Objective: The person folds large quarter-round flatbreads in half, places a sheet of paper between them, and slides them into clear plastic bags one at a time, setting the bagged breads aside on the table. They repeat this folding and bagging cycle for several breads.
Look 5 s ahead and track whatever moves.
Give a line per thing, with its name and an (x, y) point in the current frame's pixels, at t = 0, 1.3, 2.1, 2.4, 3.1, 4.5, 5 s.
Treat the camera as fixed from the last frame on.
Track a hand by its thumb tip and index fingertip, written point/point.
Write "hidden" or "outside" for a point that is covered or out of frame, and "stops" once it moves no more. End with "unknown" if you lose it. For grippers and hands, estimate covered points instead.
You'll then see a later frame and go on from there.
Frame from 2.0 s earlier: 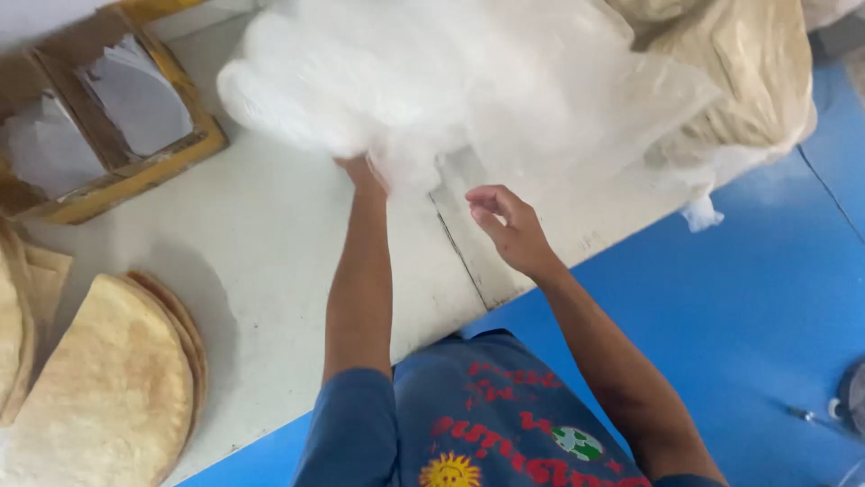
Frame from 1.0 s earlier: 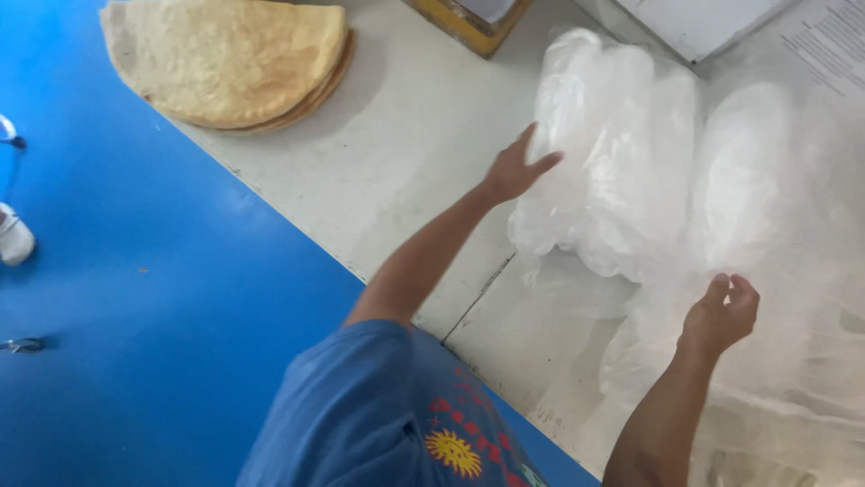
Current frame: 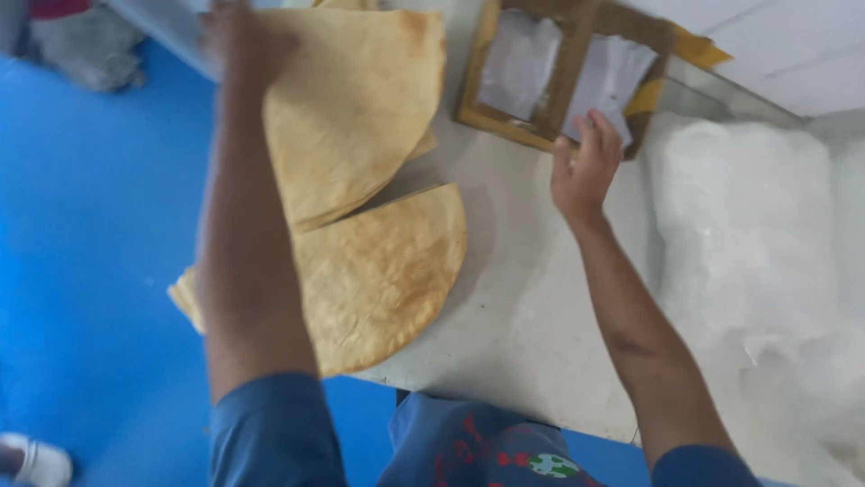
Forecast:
quarter-round flatbread: (351, 108) (582, 307) (576, 326) stops
quarter-round flatbread: hidden (342, 115) (327, 102) (392, 128) (689, 412) (631, 364) (638, 376)
white paper sheet: hidden (616, 81) (711, 146) (628, 300) (704, 377) (644, 320) (645, 328)
left hand: (291, 40)/outside (568, 349)/(566, 312) (267, 68)/(242, 64) (354, 95)/(356, 70) (653, 438)/(680, 419) (584, 333)/(582, 306) (590, 332)/(577, 324)
right hand: (561, 141)/(577, 120) (563, 89)/(564, 82) (647, 186)/(662, 190) (588, 334)/(592, 323) (614, 372)/(636, 338) (671, 396)/(663, 358) (678, 414)/(669, 375)

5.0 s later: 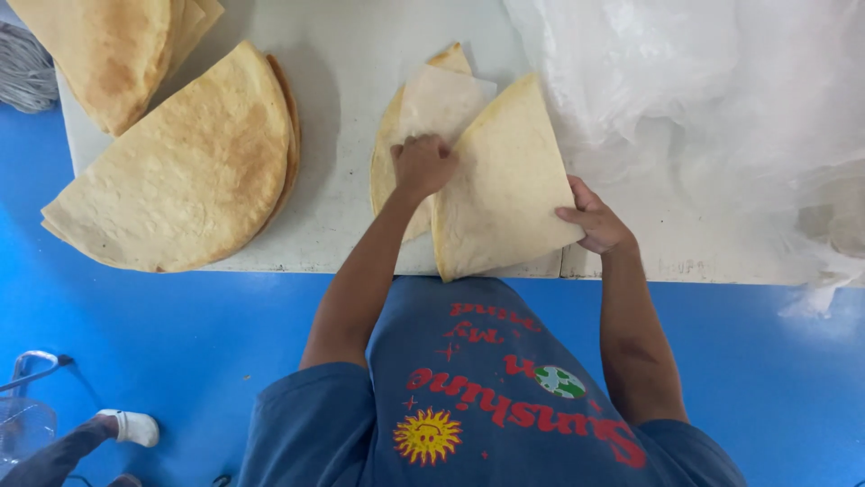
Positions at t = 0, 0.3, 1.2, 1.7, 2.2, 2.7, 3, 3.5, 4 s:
quarter-round flatbread: (507, 183) (492, 176) (481, 201) (481, 174) (448, 155) (491, 171) (503, 185) (466, 161) (449, 152)
white paper sheet: (443, 108) (428, 105) (428, 100) (428, 100) (432, 93) (435, 87) (448, 109) (413, 104) hidden
left hand: (453, 156)/(445, 155) (443, 130)/(429, 136) (454, 154)/(445, 154) (432, 145)/(430, 145) (401, 142)/(397, 129) (457, 157)/(449, 116) (460, 149)/(455, 148) (425, 133)/(432, 135) (407, 131)/(406, 126)
right hand: (557, 209)/(552, 177) (544, 182)/(535, 149) (521, 214)/(518, 192) (524, 197)/(516, 168) (493, 161)/(507, 147) (540, 198)/(554, 172) (550, 216)/(562, 187) (525, 162)/(530, 149) (506, 157)/(514, 143)

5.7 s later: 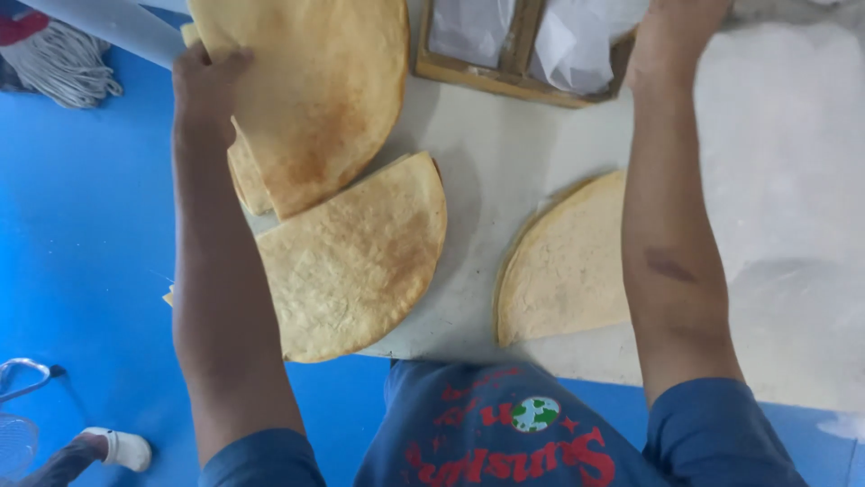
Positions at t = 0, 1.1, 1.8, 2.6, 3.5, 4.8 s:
quarter-round flatbread: (311, 88) (647, 317) (574, 273) (574, 273) (574, 273) hidden
quarter-round flatbread: hidden (286, 152) (286, 152) (297, 93) (512, 320) (564, 287)
white paper sheet: (608, 20) (629, 263) hidden hidden hidden hidden
white paper sheet: hidden hidden hidden hidden (611, 274) (633, 270)
left hand: (251, 59)/(240, 48) (646, 367)/(685, 342) (526, 268)/(500, 233) (244, 99)/(179, 79) (491, 315)/(493, 307) (529, 273)/(509, 248)
right hand: outside (612, 300)/(618, 270) (618, 195)/(631, 180) unknown

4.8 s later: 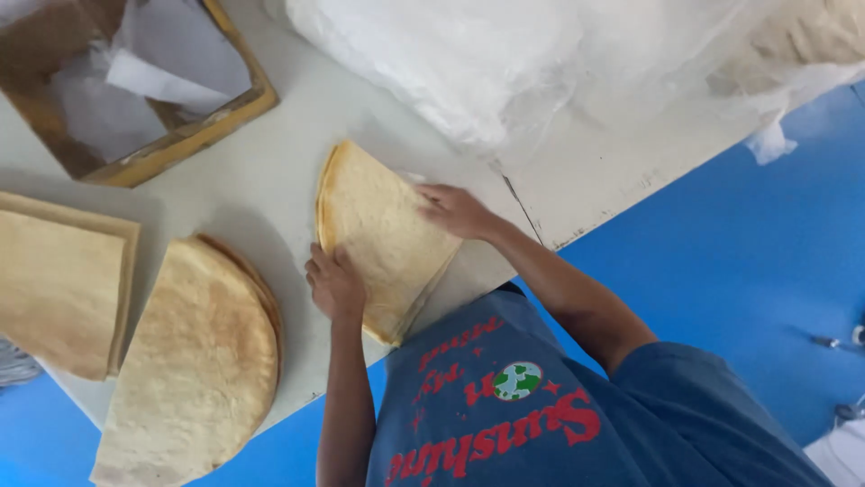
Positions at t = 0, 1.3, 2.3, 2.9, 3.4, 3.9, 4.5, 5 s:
quarter-round flatbread: (383, 237) (388, 229) (388, 229) (388, 229) (388, 229) (388, 229) (388, 229) (408, 237)
clear plastic bag: hidden (676, 147) (510, 181) (484, 219) (397, 274) (416, 273) (367, 246) (422, 181)
left hand: (343, 249)/(314, 243) (661, 148)/(681, 88) (466, 211)/(427, 189) (416, 226)/(410, 221) (275, 304)/(259, 299) (347, 339)/(347, 341) (380, 332)/(341, 310) (360, 241)/(327, 238)
right hand: (432, 205)/(435, 179) (736, 141)/(730, 134) (563, 173)/(563, 133) (562, 192)/(554, 175) (496, 221)/(494, 206) (473, 196)/(462, 210) (365, 179)/(353, 168) (487, 208)/(482, 189)

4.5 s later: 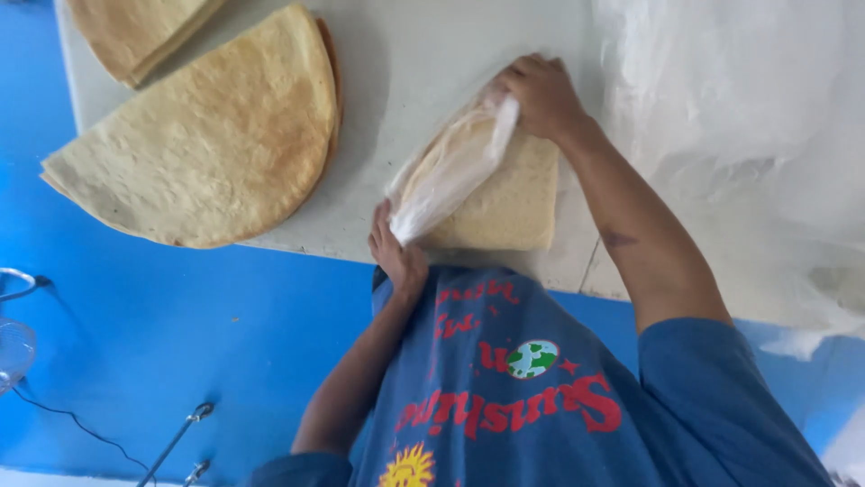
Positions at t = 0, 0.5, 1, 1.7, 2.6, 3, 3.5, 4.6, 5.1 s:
quarter-round flatbread: (493, 189) (488, 186) (475, 198) (468, 197) (468, 197) (468, 197) (468, 197) (479, 204) (478, 187)
clear plastic bag: (453, 165) (536, 145) (520, 94) (486, 93) (416, 130) (438, 112) (472, 155) (475, 182) (468, 183)
left hand: (403, 248)/(386, 203) (448, 154)/(420, 126) (461, 156)/(432, 117) (347, 2)/outside (365, 208)/(364, 187) (384, 187)/(382, 183) (392, 188)/(388, 193) (393, 196)/(399, 208) (381, 222)/(378, 190)
right hand: (501, 103)/(499, 83) (569, 216)/(578, 197) (526, 150)/(525, 127) (600, 149)/(597, 141) (470, 61)/(463, 46) (482, 28)/(470, 64) (550, 171)/(555, 167) (517, 265)/(523, 251) (498, 264)/(495, 241)

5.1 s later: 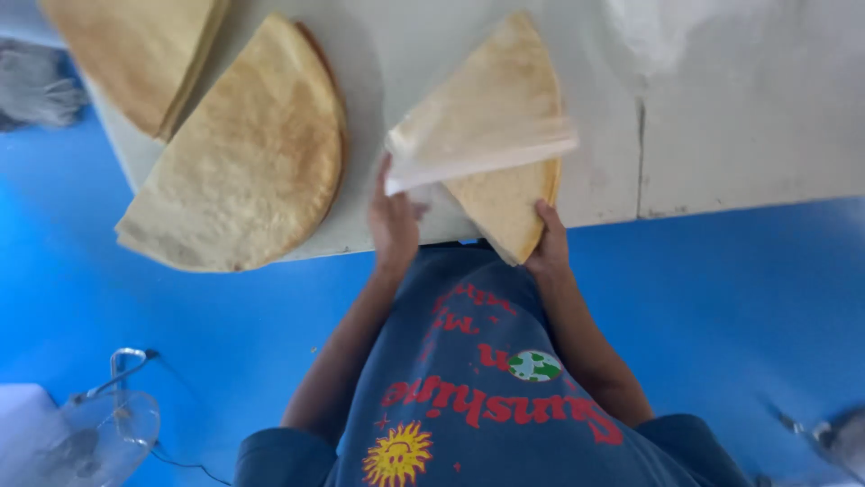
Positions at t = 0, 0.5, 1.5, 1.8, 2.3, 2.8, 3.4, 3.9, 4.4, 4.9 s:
quarter-round flatbread: (493, 135) (496, 127) (451, 124) (457, 134) (475, 135) (464, 177) (503, 180) (494, 168) (535, 169) (522, 180)
clear plastic bag: (480, 129) (481, 122) (449, 189) (457, 195) (477, 189) (462, 211) (448, 202) (426, 200) (442, 202) (472, 215)
left hand: (405, 193)/(396, 165) (406, 189)/(399, 180) (396, 273)/(401, 269) (407, 230)/(430, 247) (437, 230)/(433, 237) (408, 232)/(376, 205) (333, 270)/(329, 240) (445, 237)/(422, 224) (350, 347)/(353, 317) (444, 198)/(442, 203)
right hand: (538, 206)/(528, 187) (549, 182)/(528, 165) (472, 235)/(471, 232) (542, 196)/(553, 170) (573, 237)/(561, 233) (499, 295)/(496, 298) (385, 292)/(388, 262) (410, 178)/(406, 137) (413, 174)/(407, 166) (442, 193)/(427, 159)

